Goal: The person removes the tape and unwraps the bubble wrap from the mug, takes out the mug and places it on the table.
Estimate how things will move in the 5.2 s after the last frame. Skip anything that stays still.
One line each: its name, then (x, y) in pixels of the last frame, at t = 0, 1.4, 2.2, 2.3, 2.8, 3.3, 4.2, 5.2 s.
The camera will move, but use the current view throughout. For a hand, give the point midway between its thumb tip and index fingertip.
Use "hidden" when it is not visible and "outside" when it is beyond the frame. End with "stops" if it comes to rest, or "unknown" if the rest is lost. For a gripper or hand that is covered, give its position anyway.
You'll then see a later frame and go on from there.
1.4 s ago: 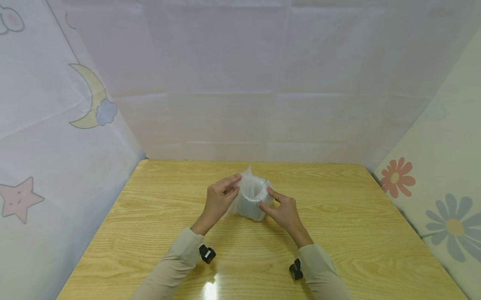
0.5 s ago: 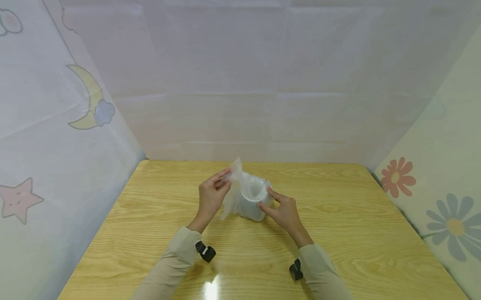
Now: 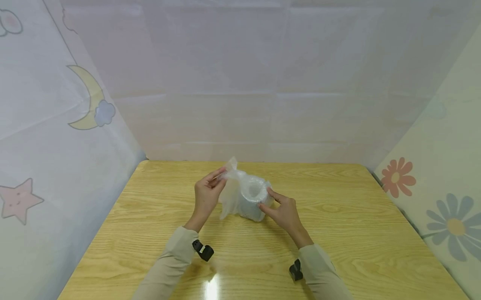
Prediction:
left hand: (230, 174) (213, 170) (217, 164) (218, 166) (214, 172) (209, 173) (203, 177) (199, 176)

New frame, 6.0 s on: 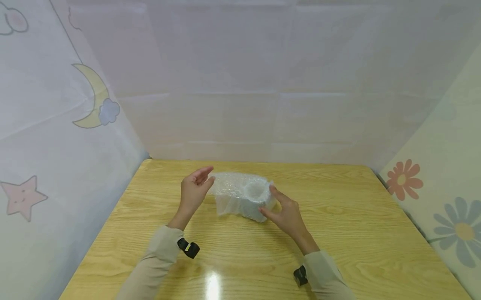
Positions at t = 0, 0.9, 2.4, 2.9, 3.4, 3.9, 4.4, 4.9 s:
left hand: (219, 173) (247, 196) (246, 192) (245, 191) (244, 193) (244, 190) (244, 185) (242, 180)

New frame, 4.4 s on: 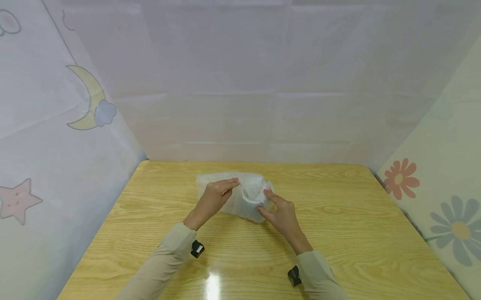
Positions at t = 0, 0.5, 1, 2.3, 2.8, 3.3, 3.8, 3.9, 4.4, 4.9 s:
translucent bubble wrap: (239, 196) (239, 196) (238, 195) (238, 193) (238, 195) (237, 196) (235, 188) (235, 187) (236, 185) (240, 190)
left hand: (241, 186) (239, 181) (237, 175) (229, 163) (229, 162) (244, 180) (259, 188) (260, 187) (260, 186) (253, 174)

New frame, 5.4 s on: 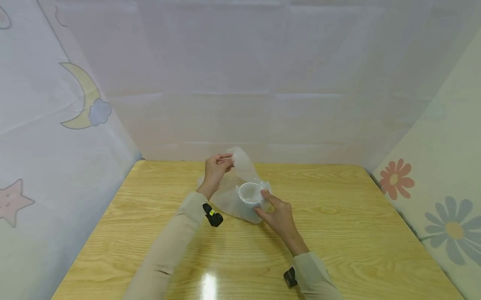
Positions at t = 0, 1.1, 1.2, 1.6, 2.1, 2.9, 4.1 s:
left hand: (238, 158) (226, 156) (227, 156) (233, 154) (235, 152) (231, 156) (247, 189)

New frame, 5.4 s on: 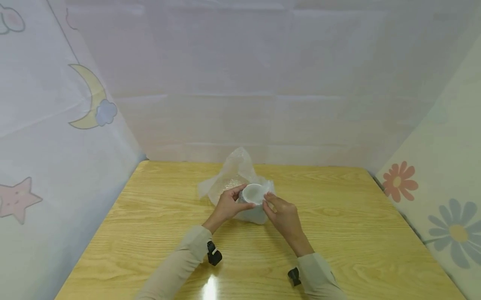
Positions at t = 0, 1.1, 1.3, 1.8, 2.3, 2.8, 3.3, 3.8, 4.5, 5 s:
translucent bubble wrap: (239, 183) (239, 183) (239, 183) (240, 183) (241, 184) (243, 185) (248, 186) (252, 187) stops
right hand: (269, 201) (277, 199) (275, 205) (273, 206) (279, 201) (285, 199) (292, 198) (297, 198) (303, 203) (302, 205)

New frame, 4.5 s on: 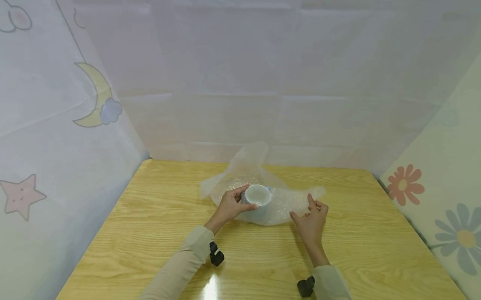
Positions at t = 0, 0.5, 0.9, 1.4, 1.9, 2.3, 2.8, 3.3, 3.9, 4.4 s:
left hand: (258, 196) (258, 196) (259, 196) (259, 196) (258, 196) (259, 197) (252, 186) (248, 188) (251, 192) (251, 196)
right hand: (306, 204) (305, 206) (305, 209) (304, 214) (305, 214) (309, 207) (308, 197) (294, 189) (283, 189) (277, 193)

